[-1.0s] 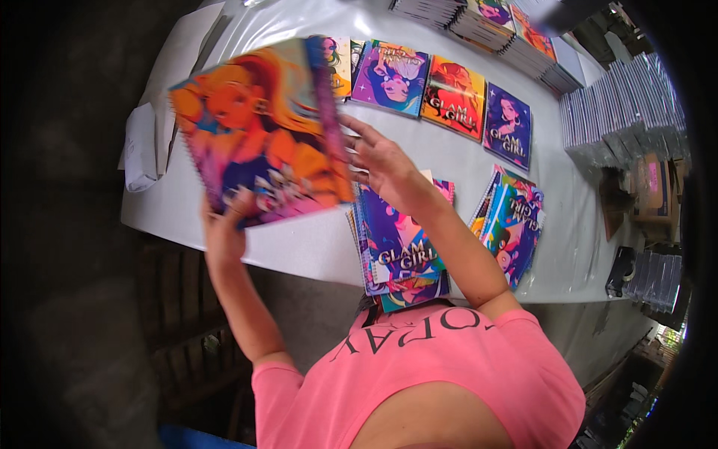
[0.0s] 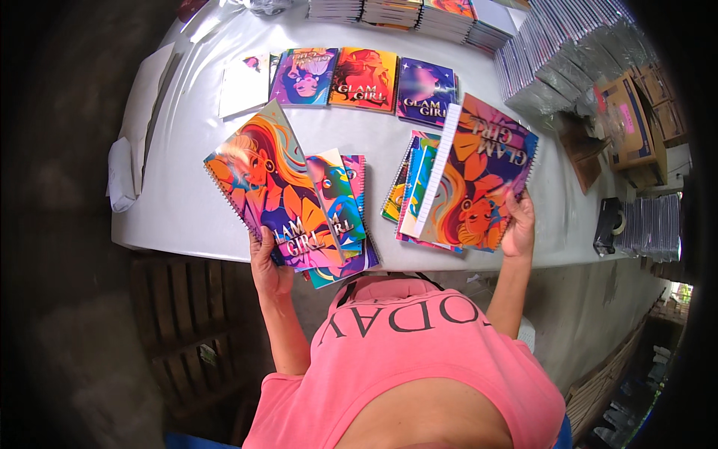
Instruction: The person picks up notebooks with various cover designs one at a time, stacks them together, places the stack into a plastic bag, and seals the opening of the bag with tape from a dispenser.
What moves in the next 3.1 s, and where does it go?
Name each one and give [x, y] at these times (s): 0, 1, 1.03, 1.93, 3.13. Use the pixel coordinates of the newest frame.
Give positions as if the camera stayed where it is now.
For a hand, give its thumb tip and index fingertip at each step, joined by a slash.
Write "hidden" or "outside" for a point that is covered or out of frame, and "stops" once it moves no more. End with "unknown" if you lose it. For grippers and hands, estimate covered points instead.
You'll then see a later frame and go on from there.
orange Glam Girl notebook with ponytail girl: [273, 189] [428, 200] [428, 200] [428, 200] hidden
orange Glam Girl notebook with ponytail girl: [477, 176] [252, 193] [252, 193] [252, 193] hidden
cream Glam Girl notebook with dark-haired girl: [246, 83] [237, 82] [237, 86] [275, 128] [312, 210]
cream Glam Girl notebook with dark-haired girl: hidden hidden hidden [352, 102] [452, 206]
left hand: [262, 229]/[262, 210] [248, 107]/[212, 102] [241, 104]/[206, 103] [260, 164]/[253, 149] [286, 101]/[256, 98]
right hand: [506, 192]/[503, 172] [374, 132]/[366, 122] [358, 133]/[350, 124] [344, 101]/[334, 93] [461, 195]/[488, 166]

